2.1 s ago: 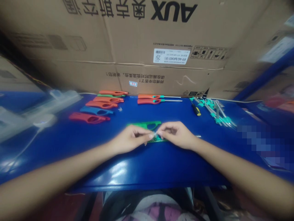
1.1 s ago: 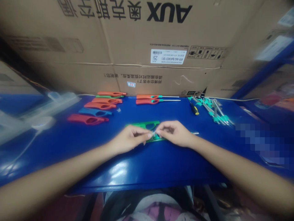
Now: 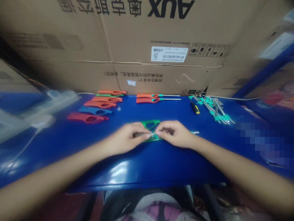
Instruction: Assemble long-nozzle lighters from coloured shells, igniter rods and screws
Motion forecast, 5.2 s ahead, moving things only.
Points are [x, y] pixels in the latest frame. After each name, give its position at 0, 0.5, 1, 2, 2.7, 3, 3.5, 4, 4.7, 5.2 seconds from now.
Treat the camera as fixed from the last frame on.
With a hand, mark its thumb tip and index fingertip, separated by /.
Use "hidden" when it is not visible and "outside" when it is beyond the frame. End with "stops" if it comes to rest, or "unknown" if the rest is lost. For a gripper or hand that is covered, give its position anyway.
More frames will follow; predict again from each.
left hand: [151, 136]/[154, 136] [147, 140]/[146, 139] [144, 141]/[145, 140] [143, 141]/[145, 141] [144, 141]/[146, 140] [145, 141]/[150, 136] [147, 144]/[157, 141] [147, 141]/[157, 141] [147, 143]/[152, 136] [148, 142]/[149, 140]
right hand: [156, 133]/[156, 136] [164, 136]/[162, 138] [164, 139]/[164, 140] [160, 139]/[159, 138] [164, 139]/[161, 139] [163, 139]/[161, 139] [165, 138]/[160, 139] [167, 136]/[165, 139] [161, 142]/[151, 137] [163, 145]/[150, 138]

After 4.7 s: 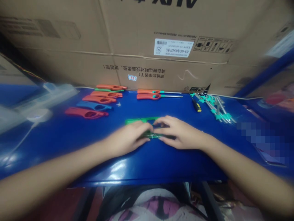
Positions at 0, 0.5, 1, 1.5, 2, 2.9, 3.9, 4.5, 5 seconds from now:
green shell cover half: [145, 120] [145, 120] [145, 120] [148, 122] [152, 122] [154, 128] stops
left hand: [148, 139]/[152, 133] [148, 138]/[149, 137] [150, 139]/[150, 132] [134, 126]/[144, 124] [136, 121]/[139, 122] [144, 135]/[150, 128] [146, 139]/[150, 132] [144, 139]/[148, 132] [146, 134]/[149, 130]
right hand: [162, 139]/[152, 134] [164, 142]/[150, 135] [168, 125]/[156, 122] [168, 125]/[164, 124] [169, 132]/[166, 125] [165, 134]/[159, 124] [165, 137]/[163, 130] [164, 137]/[160, 130] [164, 135]/[161, 133]

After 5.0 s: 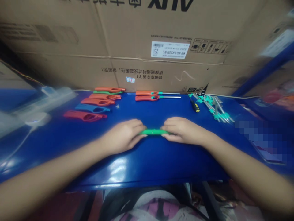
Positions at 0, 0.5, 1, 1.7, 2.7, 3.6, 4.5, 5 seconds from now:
green lighter body with igniter rod: [153, 133] [155, 128] [153, 133] [152, 135] [152, 132] [151, 128] [150, 130] [150, 130]
green shell cover half: [153, 131] [155, 126] [152, 131] [152, 133] [152, 130] [151, 126] [150, 128] [150, 128]
left hand: [145, 136]/[148, 132] [146, 132]/[148, 128] [150, 138]/[152, 135] [151, 140]/[152, 133] [147, 135]/[149, 131] [145, 132]/[146, 129] [147, 136]/[142, 138] [150, 136]/[142, 141]
right hand: [163, 136]/[160, 134] [167, 131]/[164, 129] [160, 134]/[159, 131] [159, 138]/[155, 133] [160, 133]/[156, 130] [165, 129]/[161, 122] [165, 129]/[166, 128] [166, 129]/[166, 129]

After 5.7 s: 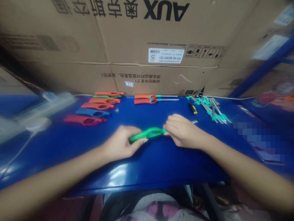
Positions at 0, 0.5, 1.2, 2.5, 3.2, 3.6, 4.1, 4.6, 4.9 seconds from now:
green lighter body with igniter rod: [148, 134] [149, 132] [149, 131] [151, 136] [147, 140] [147, 141] [148, 143] [146, 144] [149, 143]
green shell cover half: [147, 133] [149, 130] [149, 129] [151, 135] [147, 138] [147, 140] [147, 142] [146, 143] [149, 142]
left hand: [147, 140]/[141, 144] [145, 136]/[145, 135] [146, 137]/[148, 134] [148, 139]/[147, 137] [149, 143]/[145, 142] [150, 143]/[142, 144] [149, 145]/[140, 147] [150, 145]/[142, 149] [150, 145]/[141, 146]
right hand: [165, 131]/[165, 133] [162, 132]/[161, 132] [163, 132]/[162, 131] [154, 142]/[154, 131] [159, 139]/[157, 137] [158, 141]/[158, 140] [159, 141]/[156, 142] [158, 145]/[158, 146] [157, 143]/[155, 142]

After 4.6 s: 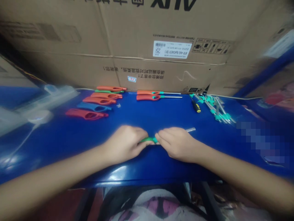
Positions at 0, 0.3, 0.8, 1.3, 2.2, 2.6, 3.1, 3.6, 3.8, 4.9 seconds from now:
green lighter body with igniter rod: [148, 141] [151, 140] [150, 124] [151, 126] [158, 132] [159, 132] [158, 134] [158, 134] [159, 135] [166, 142]
green shell cover half: [147, 139] [151, 138] [149, 122] [151, 125] [157, 130] [158, 130] [157, 132] [157, 132] [159, 133] [166, 140]
black and yellow screwdriver: [196, 106] [196, 106] [196, 106] [196, 106] [194, 103] [193, 97] [140, 105] [130, 101] [137, 94] [170, 114]
left hand: [152, 142]/[143, 145] [152, 142]/[142, 142] [145, 129]/[145, 117] [147, 131]/[147, 127] [145, 136]/[151, 127] [148, 136]/[152, 127] [147, 138]/[154, 129] [147, 138]/[155, 129] [148, 139]/[156, 130] [154, 138]/[155, 135]
right hand: [160, 142]/[159, 143] [159, 140]/[156, 139] [169, 123]/[169, 122] [164, 129]/[162, 125] [190, 108]/[194, 99] [189, 94]/[185, 96] [141, 107]/[138, 104] [132, 102]/[130, 100] [139, 93]/[137, 93] [182, 92]/[174, 105]

